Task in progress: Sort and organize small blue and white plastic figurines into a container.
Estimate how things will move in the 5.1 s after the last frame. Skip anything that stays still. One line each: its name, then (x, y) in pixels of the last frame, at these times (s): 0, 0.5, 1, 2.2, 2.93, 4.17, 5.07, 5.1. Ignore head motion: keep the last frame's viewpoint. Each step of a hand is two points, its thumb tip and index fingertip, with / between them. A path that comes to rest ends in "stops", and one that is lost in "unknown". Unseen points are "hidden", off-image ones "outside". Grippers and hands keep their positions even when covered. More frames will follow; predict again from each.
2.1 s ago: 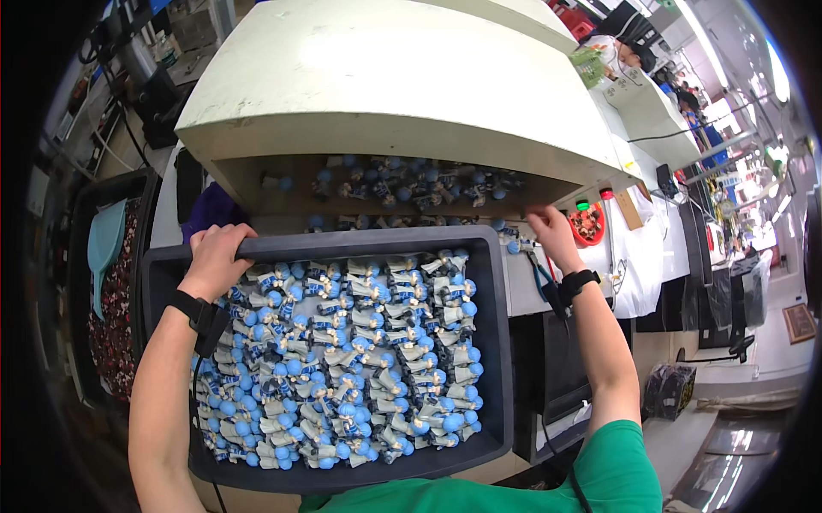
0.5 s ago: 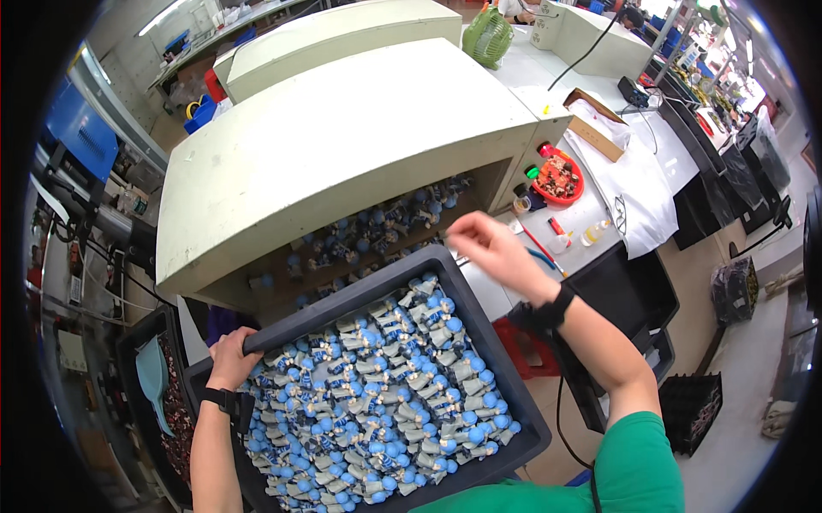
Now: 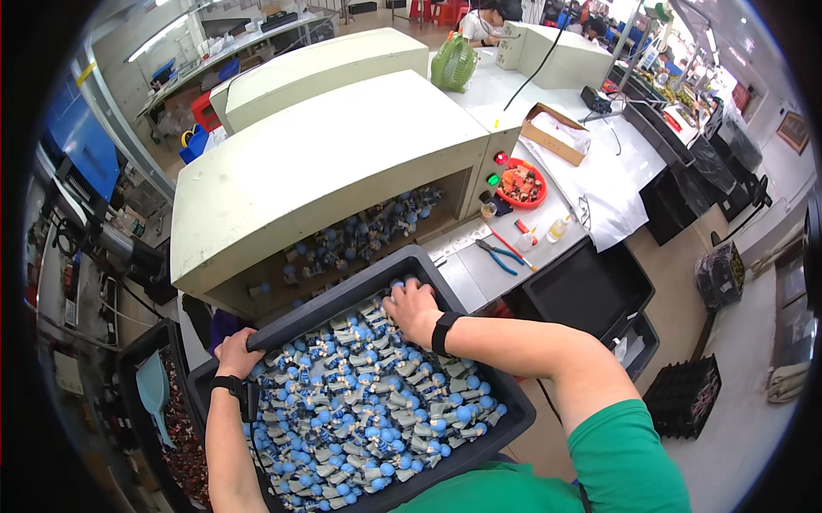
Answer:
dark gray bin of figurines: (363, 395) (365, 398) (357, 403) (353, 401) stops
handful of blue and white figurines: hidden (410, 300) (405, 297) (423, 210) hidden hidden hidden hidden
right hand: (404, 334)/(391, 299) (419, 344)/(392, 314) (424, 331)/(396, 310) (438, 190)/(431, 189) (436, 223)/(427, 218) (386, 458)/(360, 426) (410, 463)/(358, 437) (410, 462)/(356, 437)

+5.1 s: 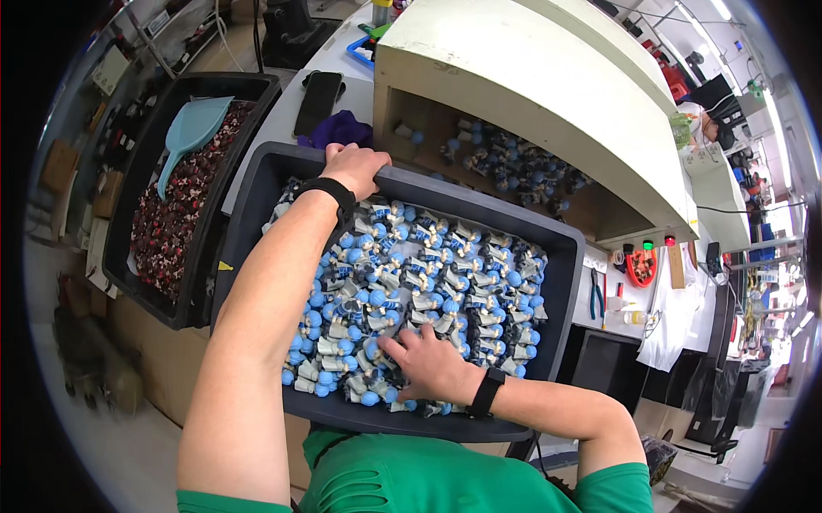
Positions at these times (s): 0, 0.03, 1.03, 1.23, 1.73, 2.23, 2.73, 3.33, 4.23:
handful of blue and white figurines: hidden hidden hidden hidden (379, 379) (377, 371) (378, 370) (613, 294) hidden
right hand: (405, 396)/(382, 338) (405, 396)/(380, 336) (408, 389)/(372, 368) (407, 396)/(368, 368) (398, 389)/(357, 369) (397, 388)/(356, 366) (400, 385)/(368, 359) (627, 280)/(622, 264) (571, 293)/(567, 278)

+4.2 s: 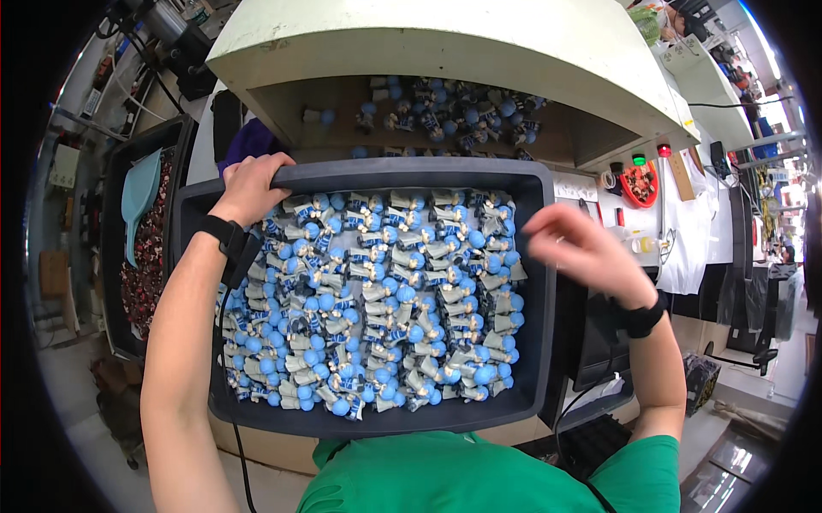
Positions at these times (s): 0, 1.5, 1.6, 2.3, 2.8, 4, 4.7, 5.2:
handful of blue and white figurines: hidden hidden hidden hidden (431, 374) (427, 385) (441, 377) (545, 253)
left hand: (286, 193)/(291, 170) (297, 190)/(304, 165) (297, 190)/(304, 166) (299, 189)/(307, 164) (297, 188)/(304, 163) (298, 188)/(307, 163) (300, 193)/(304, 171) (295, 193)/(301, 171)
right hand: (543, 250)/(536, 231) (454, 382)/(451, 327) (454, 384)/(450, 328) (437, 388)/(436, 329) (430, 403)/(414, 353) (433, 408)/(416, 368) (429, 396)/(417, 364) (558, 212)/(538, 190)

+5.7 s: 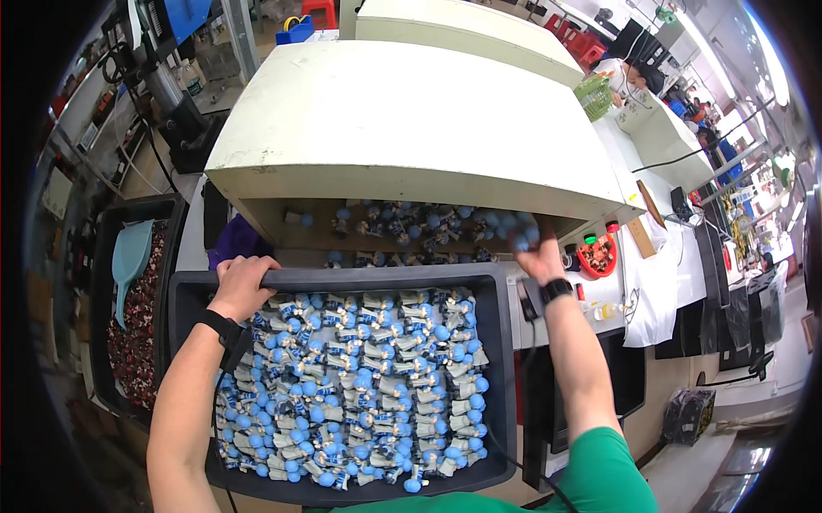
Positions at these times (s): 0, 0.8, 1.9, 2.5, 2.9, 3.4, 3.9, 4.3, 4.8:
handful of blue and white figurines: hidden hidden hidden hidden (462, 425) (462, 403) (567, 283) hidden hidden
right hand: (541, 218)/(526, 217) (466, 407)/(450, 365) (472, 424)/(453, 382) (478, 430)/(448, 396) (477, 440)/(444, 419) (463, 422)/(448, 392) (581, 265)/(569, 266) (534, 243)/(521, 242) (379, 392)/(365, 366)

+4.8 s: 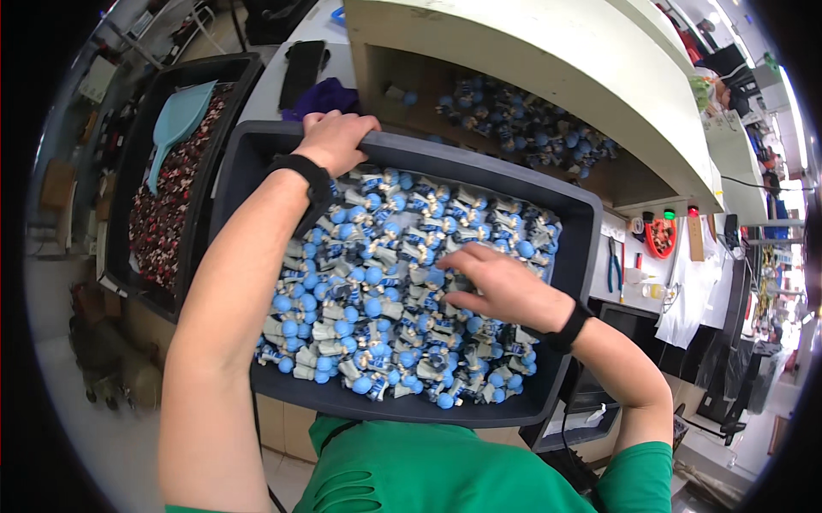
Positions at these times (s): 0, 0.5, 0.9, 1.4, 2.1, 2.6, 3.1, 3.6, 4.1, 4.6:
handful of blue and white figurines: hidden hidden hidden hidden hidden (344, 339) (363, 325) (502, 124) hidden hidden
right hand: (454, 298)/(447, 265) (358, 325)/(340, 276) (337, 334)/(332, 282) (342, 339)/(336, 294) (360, 378)/(345, 328) (363, 350)/(342, 336) (375, 337)/(358, 313) (482, 137)/(497, 116) (574, 294)/(600, 268) (536, 356)/(544, 343)

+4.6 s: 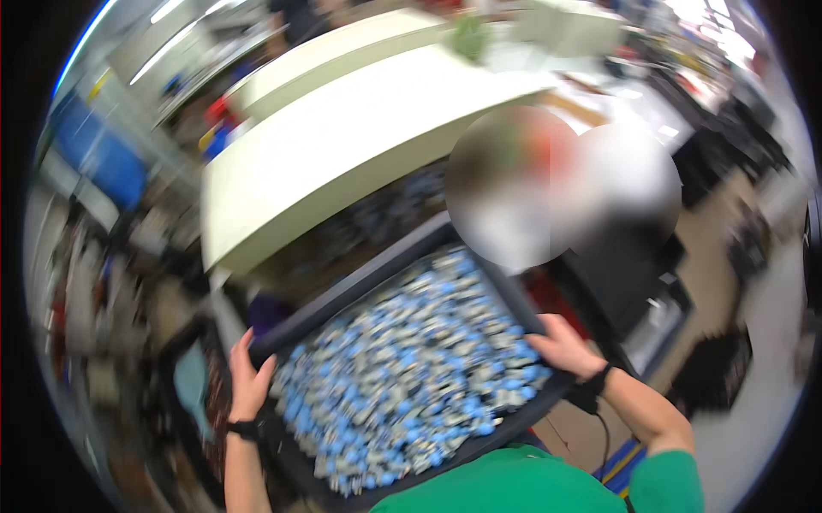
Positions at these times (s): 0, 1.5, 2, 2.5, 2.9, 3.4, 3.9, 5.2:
dark gray bin of figurines: (401, 369) (241, 440) (204, 404) stops
left hand: (270, 362)/(249, 332) (201, 508)/(196, 505) (171, 464)/(172, 463) (155, 474)/(147, 459) (365, 353)/(356, 321) (357, 236)/(345, 214) (380, 321)/(363, 295) (400, 308)/(383, 292)
right hand: (531, 339)/(531, 324) (323, 376)/(312, 352) (236, 356)/(235, 340) (333, 337)/(327, 313) (420, 223)/(414, 188) (354, 210)/(343, 185) (360, 198)/(351, 184) (391, 219)/(378, 206)

